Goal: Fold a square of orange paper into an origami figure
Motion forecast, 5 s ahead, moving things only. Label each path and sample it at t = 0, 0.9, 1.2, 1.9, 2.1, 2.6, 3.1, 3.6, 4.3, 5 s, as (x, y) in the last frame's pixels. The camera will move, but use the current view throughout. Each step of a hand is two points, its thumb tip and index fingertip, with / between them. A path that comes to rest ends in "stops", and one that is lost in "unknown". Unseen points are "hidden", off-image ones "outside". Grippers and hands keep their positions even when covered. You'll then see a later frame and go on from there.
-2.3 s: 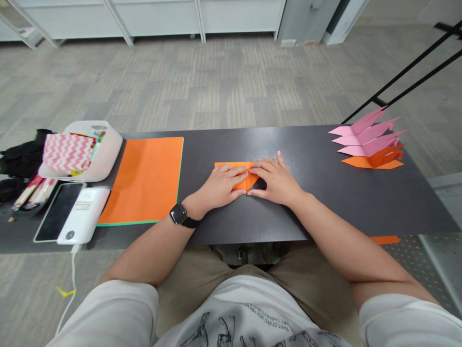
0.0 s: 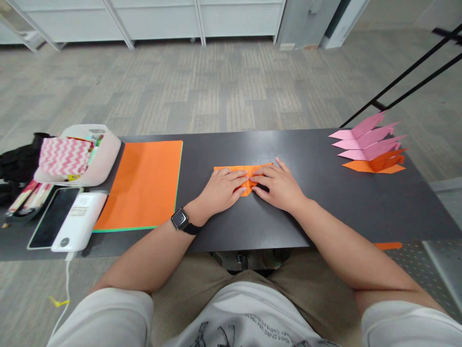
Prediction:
left hand: (243, 189)/(249, 183) (247, 190)/(248, 183) (248, 191)/(247, 183) (250, 192)/(248, 183) (250, 193)/(248, 183) (242, 188)/(251, 179) (251, 196)/(260, 187) (254, 200)/(258, 190) (255, 203)/(256, 191) (249, 209)/(249, 201)
right hand: (255, 186)/(250, 183) (258, 198)/(250, 193) (268, 185)/(261, 181) (277, 176)/(271, 171) (280, 174)/(276, 167) (267, 184)/(261, 177) (267, 186)/(261, 176) (264, 194)/(258, 184) (267, 182)/(259, 179) (270, 180)/(261, 174)

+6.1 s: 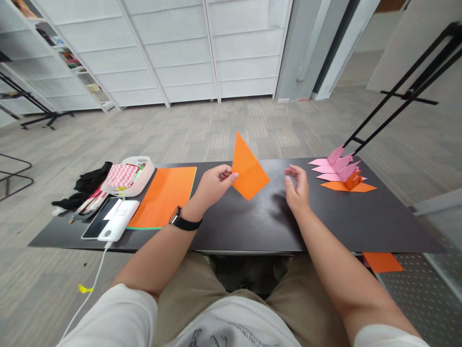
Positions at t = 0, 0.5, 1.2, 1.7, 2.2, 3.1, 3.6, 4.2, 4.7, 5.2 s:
folded orange origami paper: (248, 171) (241, 195) (239, 191) stops
left hand: (236, 175)/(234, 178) (234, 196)/(234, 192) (236, 202)/(236, 203) (233, 201)/(237, 205) (233, 202)/(239, 199) (237, 203)/(241, 199) stops
right hand: (287, 179)/(289, 168) (255, 205)/(253, 200) (255, 199)/(253, 202) (251, 188)/(249, 186) (248, 186)/(246, 182) (240, 200)/(240, 196) stops

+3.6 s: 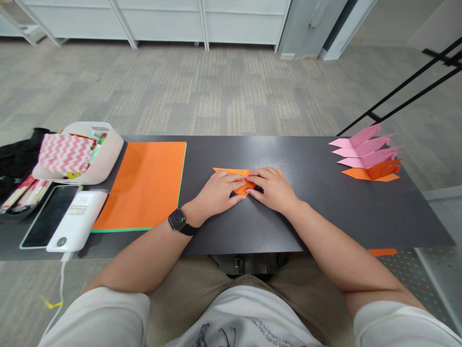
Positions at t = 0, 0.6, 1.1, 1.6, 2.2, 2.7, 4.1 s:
right hand: (247, 190)/(245, 182) (248, 190)/(245, 182) (248, 191)/(244, 182) (247, 191)/(244, 182) (252, 203)/(245, 197) (257, 200)/(248, 192) (263, 193)/(257, 184)

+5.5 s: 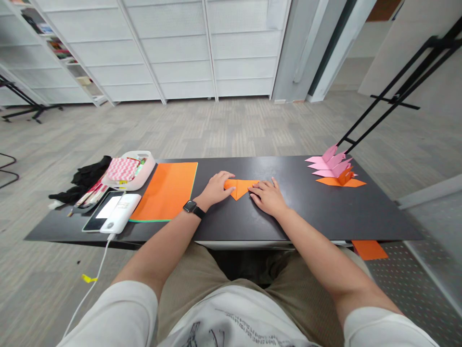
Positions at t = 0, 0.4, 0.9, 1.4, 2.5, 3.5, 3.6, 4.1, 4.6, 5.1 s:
folded orange origami paper: (239, 188) (239, 188) (240, 189) (248, 170) (236, 169) (237, 169) (239, 169) (240, 170) (244, 167) (240, 177)
left hand: (233, 188)/(235, 178) (238, 191)/(237, 177) (237, 191)/(232, 178) (233, 168)/(223, 165) (240, 171)/(236, 166) (238, 169)/(235, 169) (238, 170)/(235, 170) (237, 169)/(236, 169) (235, 171)/(234, 160) (230, 162)/(233, 161)
right hand: (252, 195)/(248, 190) (254, 184)/(251, 175) (241, 183)/(238, 182) (250, 163)/(251, 164) (238, 174)/(236, 165) (238, 176)/(240, 162) (239, 175)/(240, 161) (243, 170)/(242, 159) (243, 173)/(242, 157) (238, 174)/(231, 164)

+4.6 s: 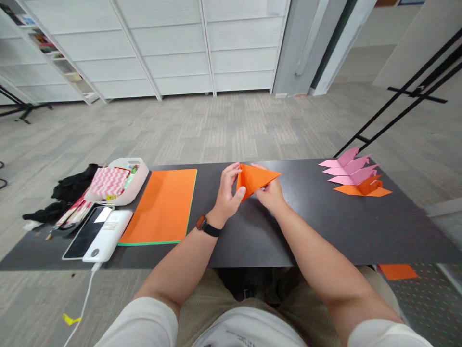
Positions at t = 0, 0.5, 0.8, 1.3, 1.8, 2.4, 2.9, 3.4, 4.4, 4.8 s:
folded orange origami paper: (253, 179) (249, 191) (250, 192) (246, 195) (248, 205) (250, 210) stops
left hand: (244, 187)/(241, 171) (236, 173)/(239, 171) (237, 174)/(240, 171) (240, 177)/(239, 174) (243, 190)/(243, 185) (242, 197)/(245, 197) (244, 211)/(250, 207) (244, 211)/(251, 211) (250, 211)/(252, 206) (251, 210)/(252, 200)
right hand: (252, 185)/(249, 166) (246, 188)/(238, 176) (252, 183)/(244, 174) (256, 180)/(253, 171) (254, 192)/(251, 183) (248, 198)/(246, 193) (251, 211)/(247, 193) (257, 204)/(251, 195) (269, 211)/(262, 209) (262, 200)/(257, 194)

